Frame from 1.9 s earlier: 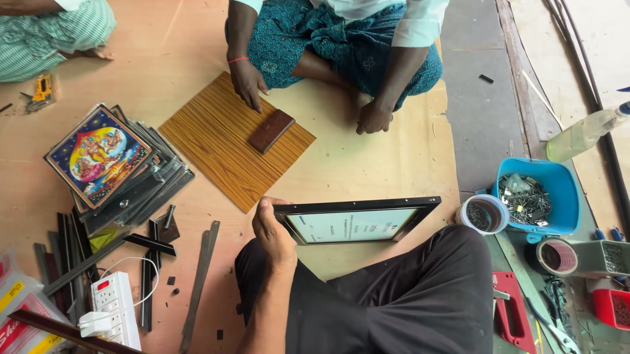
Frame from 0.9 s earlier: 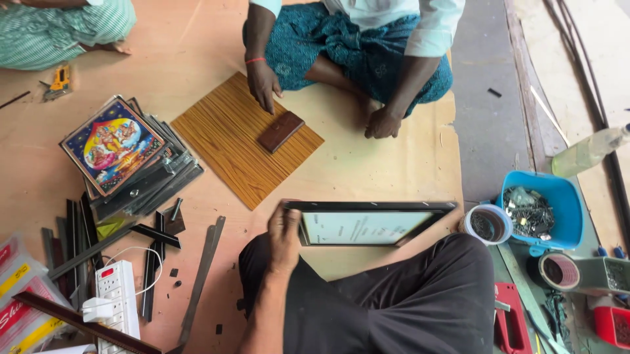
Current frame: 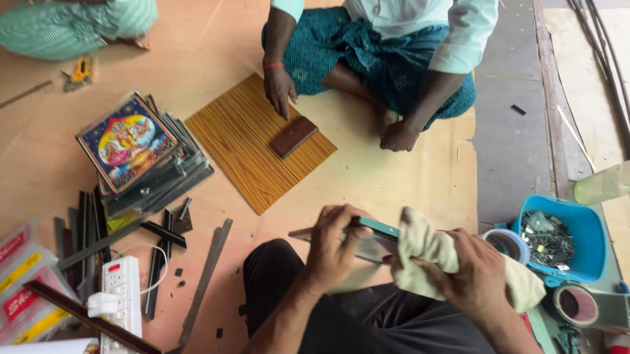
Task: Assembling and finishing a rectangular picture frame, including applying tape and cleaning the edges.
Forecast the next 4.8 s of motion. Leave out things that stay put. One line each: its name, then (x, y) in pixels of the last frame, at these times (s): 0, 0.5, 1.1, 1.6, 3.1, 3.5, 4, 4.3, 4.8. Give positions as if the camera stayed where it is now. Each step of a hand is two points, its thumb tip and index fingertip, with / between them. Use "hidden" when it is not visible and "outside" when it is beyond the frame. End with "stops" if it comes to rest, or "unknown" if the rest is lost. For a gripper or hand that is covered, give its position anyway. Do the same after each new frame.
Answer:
black picture frame with certificate: (359, 242) (385, 236) (378, 220) (343, 228) (331, 214) (345, 224) (343, 230) (364, 228) (345, 228)
cream wiping cloth: (448, 258) (522, 274) (487, 216) (427, 233) (418, 238) (446, 260) (431, 263) (446, 235) (413, 250)
left hand: (371, 226)/(368, 219) (329, 200)/(331, 197) (324, 213)/(320, 202) (358, 209)/(347, 204) (283, 171)/(296, 185) (272, 171)/(287, 184) (253, 174)/(271, 183) (284, 192)/(288, 189) (360, 213)/(347, 210)
right hand: (417, 263)/(440, 237) (517, 268)/(519, 254) (446, 195)/(452, 177) (378, 225)/(393, 205) (395, 214)/(409, 215) (442, 243)/(448, 241) (418, 257)/(445, 238) (414, 231)/(429, 196) (381, 242)/(392, 202)

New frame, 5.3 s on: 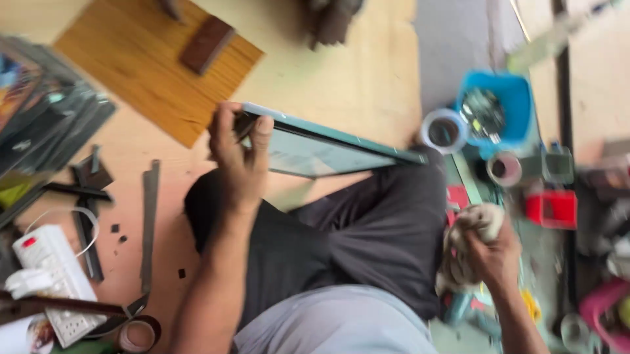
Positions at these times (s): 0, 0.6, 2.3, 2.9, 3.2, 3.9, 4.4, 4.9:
black picture frame with certificate: (325, 146) (328, 144) (336, 164) (322, 175) stops
cream wiping cloth: (471, 241) outside hidden hidden hidden hidden hidden hidden
thin roll of black tape: (574, 329) (574, 329) hidden (329, 106) (332, 91) (326, 105) (331, 95) (318, 100)
left hand: (266, 117)/(253, 117) (320, 146)/(313, 136) (333, 168)/(329, 158) (305, 120)/(290, 89) (320, 92)/(314, 74) (322, 107)/(321, 110) (305, 102)/(313, 104) (318, 111)/(321, 96)
right hand: (458, 234)/(467, 218) (484, 248)/(496, 246) (500, 199)/(508, 179) (309, 103)/(319, 111) (319, 93)/(330, 100) (316, 95)/(331, 106) (353, 67)/(320, 83) (329, 84)/(319, 81)

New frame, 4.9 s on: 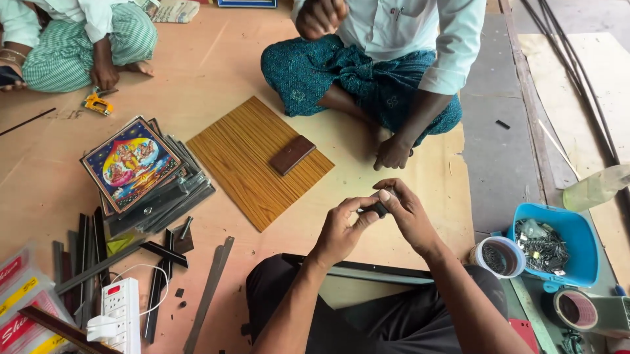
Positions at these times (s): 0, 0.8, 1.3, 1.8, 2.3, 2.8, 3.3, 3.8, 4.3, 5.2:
thin roll of black tape: (376, 206) (372, 200) (366, 180) (352, 185) (338, 177) (340, 175) (343, 177) (343, 176) (349, 181) (359, 204)
left hand: (374, 213)/(377, 202) (349, 195)/(363, 197) (342, 189)/(342, 185) (361, 201)/(356, 193) (350, 192)/(346, 184) (351, 197)/(351, 184) (354, 198)/(356, 186) (355, 196)/(356, 185) (352, 197)/(348, 170) (355, 195)/(351, 194)
right hand: (384, 193)/(375, 190) (403, 182)/(379, 191) (383, 188)/(372, 192) (360, 206)/(354, 205) (373, 193)/(373, 190) (365, 188)/(371, 168) (369, 186)/(370, 180) (370, 194)/(374, 190) (374, 198)/(375, 194) (375, 199)/(379, 196)

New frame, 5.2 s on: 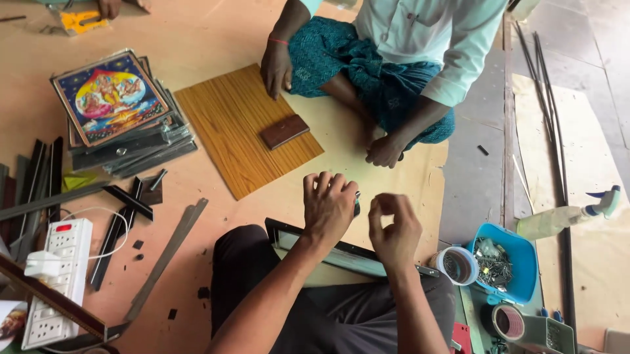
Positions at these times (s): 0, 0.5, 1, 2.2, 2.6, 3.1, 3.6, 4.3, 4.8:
thin roll of black tape: (354, 204) (357, 199) (361, 196) (364, 195) (364, 196) (364, 197) (354, 217) (353, 228) (358, 246)
left hand: (352, 194)/(349, 192) (351, 188)/(352, 182) (351, 182)/(351, 178) (349, 177)/(343, 179) (338, 171)/(338, 178) (348, 180)/(341, 180) (265, 180)/(260, 183) (251, 208)/(250, 209) (260, 210)/(260, 213)
right hand: (375, 201)/(378, 198) (358, 206)/(373, 187) (351, 211)/(365, 193) (353, 211)/(367, 194) (354, 213)/(365, 195) (354, 213)/(366, 194) (348, 223)/(353, 208) (347, 232)/(356, 211) (348, 242)/(346, 230)

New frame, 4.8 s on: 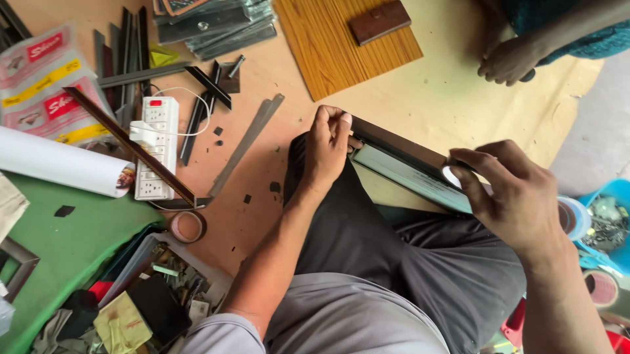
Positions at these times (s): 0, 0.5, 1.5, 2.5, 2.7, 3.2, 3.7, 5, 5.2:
black picture frame with certificate: (413, 177) (413, 177) (413, 177) (413, 177) (413, 177) (413, 177) (413, 177) (475, 180) (488, 182)
thin roll of black tape: (467, 175) (459, 170) (440, 152) (439, 150) (431, 150) (444, 158) (450, 157) (610, 207) (606, 236)
left hand: (347, 116)/(345, 119) (355, 119)/(350, 122) (354, 118)/(359, 123) (357, 126)/(344, 111) (385, 139)/(340, 105) (357, 126)/(362, 110) (412, 143)/(344, 102) (420, 171)/(421, 127) (423, 171)/(424, 130)
right hand: (454, 168)/(456, 153) (443, 169)/(443, 156) (425, 156)/(435, 155) (428, 160)/(431, 157) (424, 161)/(430, 160) (433, 163)/(439, 163) (438, 155)/(441, 154) (568, 214)/(567, 195) (579, 238)/(583, 221)

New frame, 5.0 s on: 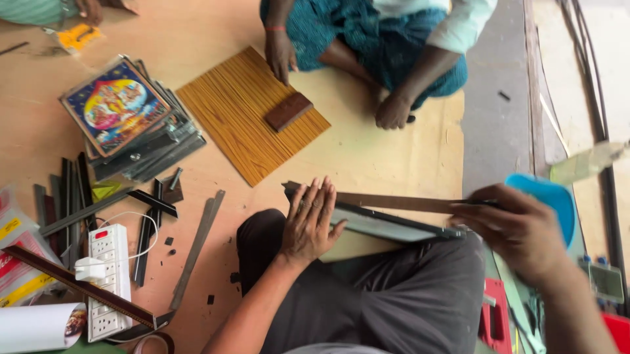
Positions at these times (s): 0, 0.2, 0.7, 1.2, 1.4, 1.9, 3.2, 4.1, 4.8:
black picture frame with certificate: (374, 220) (389, 218) (394, 215) (393, 213) (390, 217) (368, 214) (369, 213) (367, 217) (360, 218)
thin roll of black tape: (482, 209) (500, 230) (491, 233) (491, 233) (490, 238) (481, 236) (488, 235) (467, 232) (464, 235)
left hand: (347, 220)/(332, 185) (351, 218)/(337, 186) (348, 218)/(348, 192) (348, 219)/(352, 196) (349, 222)/(355, 195) (434, 247)/(448, 219) (314, 205)/(296, 173) (298, 181)/(300, 191) (297, 180)/(301, 191)
right hand: (460, 223)/(451, 209) (484, 238)/(479, 223) (473, 236)/(477, 225) (475, 239)/(475, 229) (473, 242)/(474, 234) (465, 242)/(475, 228) (469, 237)/(469, 232) (445, 234)/(450, 224) (445, 236)/(446, 229)

